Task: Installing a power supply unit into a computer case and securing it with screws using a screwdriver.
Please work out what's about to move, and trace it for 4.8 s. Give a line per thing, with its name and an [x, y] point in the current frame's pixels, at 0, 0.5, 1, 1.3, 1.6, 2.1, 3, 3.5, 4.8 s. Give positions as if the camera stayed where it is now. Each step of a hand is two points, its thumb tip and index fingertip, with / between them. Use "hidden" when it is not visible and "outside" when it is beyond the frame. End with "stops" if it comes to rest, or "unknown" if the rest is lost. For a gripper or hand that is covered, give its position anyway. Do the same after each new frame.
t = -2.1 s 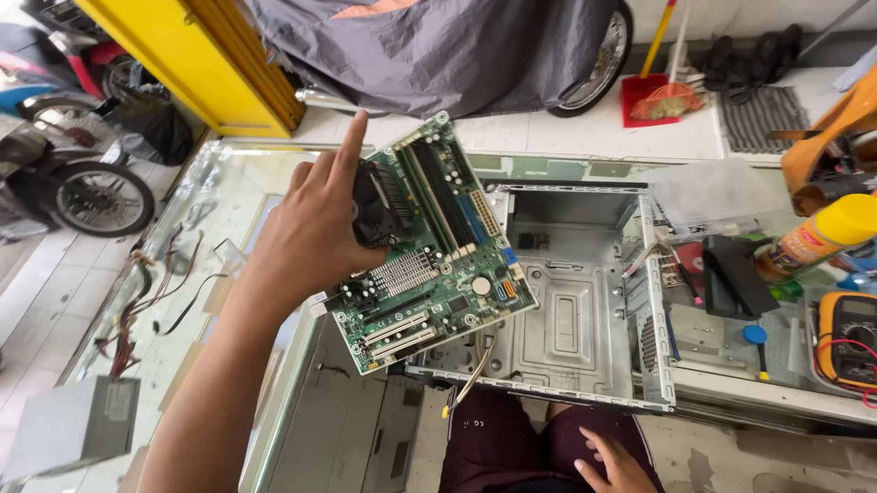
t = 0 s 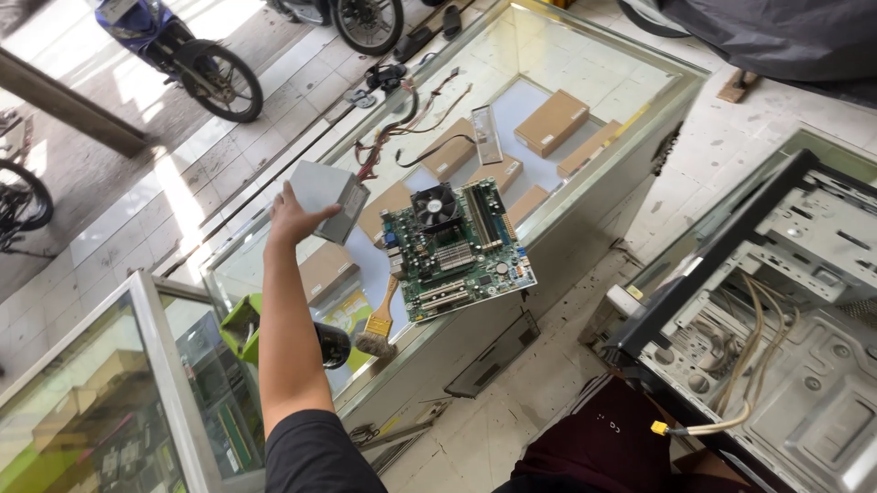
grey power supply unit with cables: [326, 200] [339, 193] [362, 181] [395, 164] [694, 338] hidden hidden outside outside

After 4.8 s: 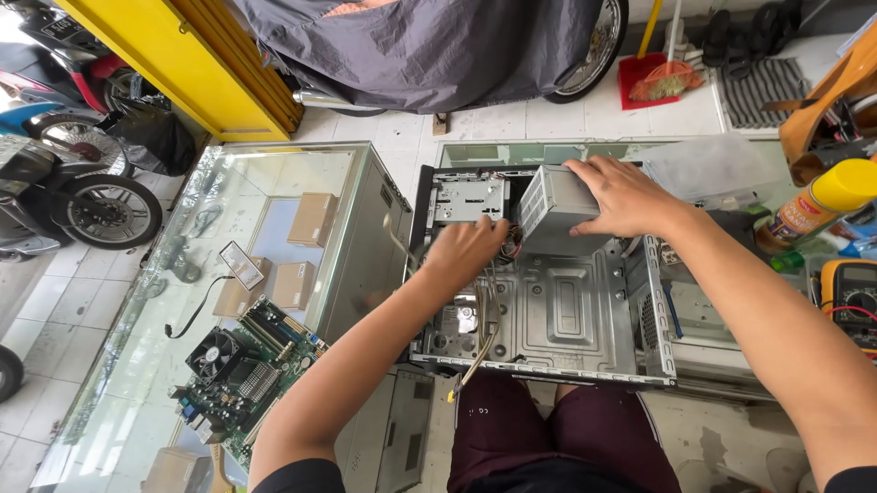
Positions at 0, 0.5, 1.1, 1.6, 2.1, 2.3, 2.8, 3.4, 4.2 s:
grey power supply unit with cables: [565, 208] [577, 209] [582, 209] [580, 206] [583, 207] [583, 207] [587, 209] stops
left hand: [474, 252]/[490, 235] [525, 251]/[520, 251] [540, 237]/[525, 222] [523, 239]/[527, 240] [547, 242]/[518, 199] [584, 231]/[528, 178] [568, 193]/[542, 196] [563, 194]/[544, 191] [557, 192]/[548, 190]
right hand: [572, 239]/[569, 167] [575, 237]/[566, 172] [582, 230]/[573, 182] [578, 220]/[569, 165] [638, 171]/[650, 158] [618, 183]/[628, 197] [626, 190]/[639, 209] [632, 182]/[642, 198] [621, 182]/[642, 197]

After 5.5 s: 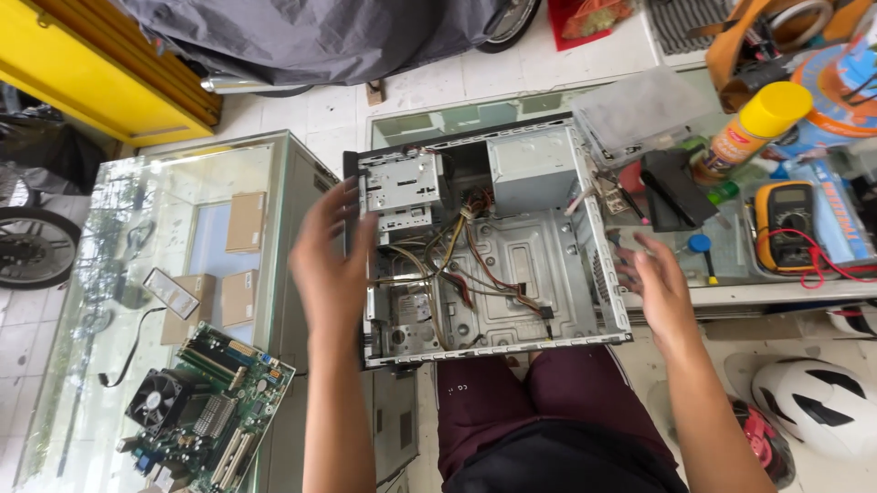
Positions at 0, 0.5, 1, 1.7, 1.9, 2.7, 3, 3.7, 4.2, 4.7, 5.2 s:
grey power supply unit with cables: [532, 170] [532, 170] [532, 170] [532, 170] [532, 170] [561, 239] [565, 240] [568, 239] [572, 239] stops
open metal computer case: [484, 244] [475, 244] [440, 252] [451, 241] stops
small metal screw: hidden hidden hidden hidden hidden hidden [672, 259] [626, 258] stops
left hand: [373, 215]/[346, 183] [354, 298]/[343, 290] [315, 223]/[316, 216] [551, 243]/[522, 193] [626, 283]/[590, 185] [607, 281]/[579, 201] [611, 281]/[578, 206] [605, 282]/[577, 215] [602, 283]/[574, 222] stops
right hand: [641, 254]/[638, 234] [605, 320]/[612, 266] [532, 424]/[543, 344] [542, 448]/[509, 407] [560, 438]/[535, 405] [675, 265]/[669, 262] [677, 262]/[674, 260] [631, 259]/[634, 254] stops

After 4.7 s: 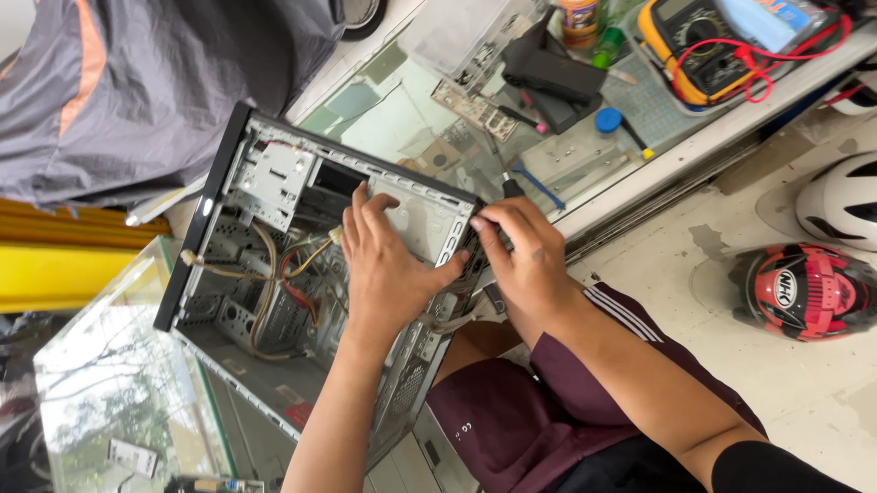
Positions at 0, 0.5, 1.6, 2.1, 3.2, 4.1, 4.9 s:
black-handled screwdriver: [510, 182] [510, 182] [517, 182] [542, 299] [573, 269] [573, 271] [584, 277]
left hand: [469, 259]/[394, 208] [466, 261]/[391, 208] [468, 258]/[393, 207] [450, 252]/[368, 174] [471, 236]/[372, 157] [466, 238]/[374, 161] [464, 239]/[373, 168]
right hand: [481, 214]/[479, 215] [487, 220]/[482, 213] [525, 211]/[531, 183] [549, 345]/[536, 292] [600, 294]/[584, 254] [600, 292]/[585, 261] [600, 295]/[588, 278]

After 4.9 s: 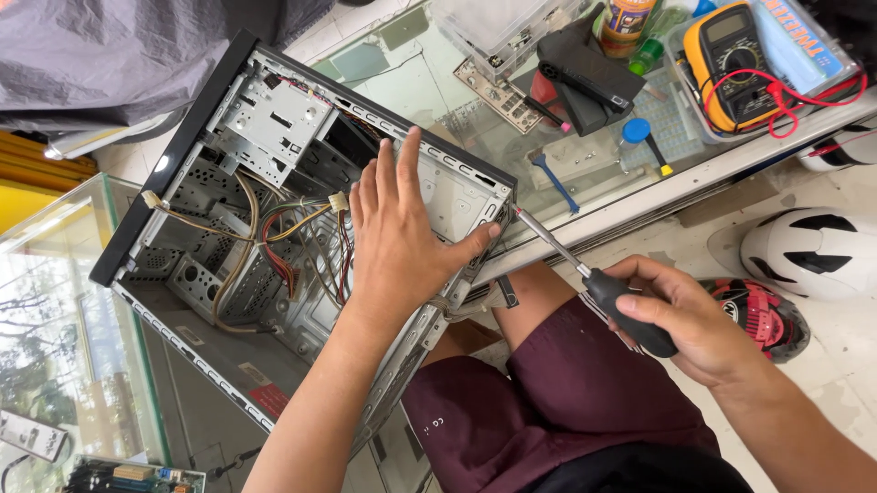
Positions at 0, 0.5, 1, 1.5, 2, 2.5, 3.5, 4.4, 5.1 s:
grey power supply unit with cables: [455, 199] [435, 190] stops
black-handled screwdriver: [598, 283] [526, 260] [413, 225] [428, 229] [430, 244] [387, 244] [377, 247] [429, 270] [430, 270]
black screwdriver bit holder: hidden hidden hidden hidden hidden hidden [492, 283] [502, 253] [479, 257]
left hand: [499, 226]/[412, 131] [508, 241]/[534, 209] [383, 192]/[410, 201] [394, 201]/[416, 200] [396, 218]/[424, 231] [350, 219]/[378, 217] [341, 214]/[367, 212] [472, 251]/[476, 231] [450, 234]/[461, 216]
right hand: [618, 302]/[604, 284] [539, 292]/[531, 255] [478, 333]/[477, 287] [504, 330]/[506, 292] [482, 361]/[503, 325] [476, 334]/[486, 312] [505, 307]/[510, 277] [509, 271]/[533, 270] [492, 278]/[501, 255]

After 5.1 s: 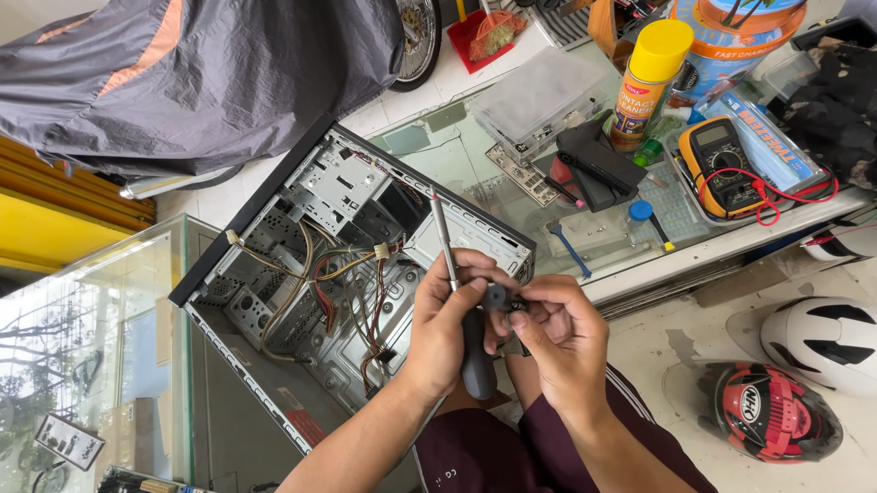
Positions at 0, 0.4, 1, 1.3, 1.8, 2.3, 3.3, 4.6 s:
black-handled screwdriver: [465, 308] [464, 302] [466, 302] [467, 299] [470, 299] [470, 306] [473, 306] [496, 333]
black screwdriver bit holder: [504, 300] [518, 288] [524, 285] [519, 287] [520, 282] [517, 283] [517, 282] [549, 333]
left hand: [483, 281]/[492, 268] [502, 290]/[503, 269] [514, 288]/[507, 267] [502, 279]/[510, 258] [501, 280]/[513, 256] [507, 287]/[513, 253] [511, 289]/[519, 259] [547, 334]/[558, 300]
right hand: [514, 318]/[522, 300] [526, 304]/[541, 292] [536, 301]/[541, 282] [525, 315]/[545, 290] [536, 313]/[551, 279] [523, 299]/[537, 290] [527, 298]/[531, 287] [556, 229]/[541, 212]

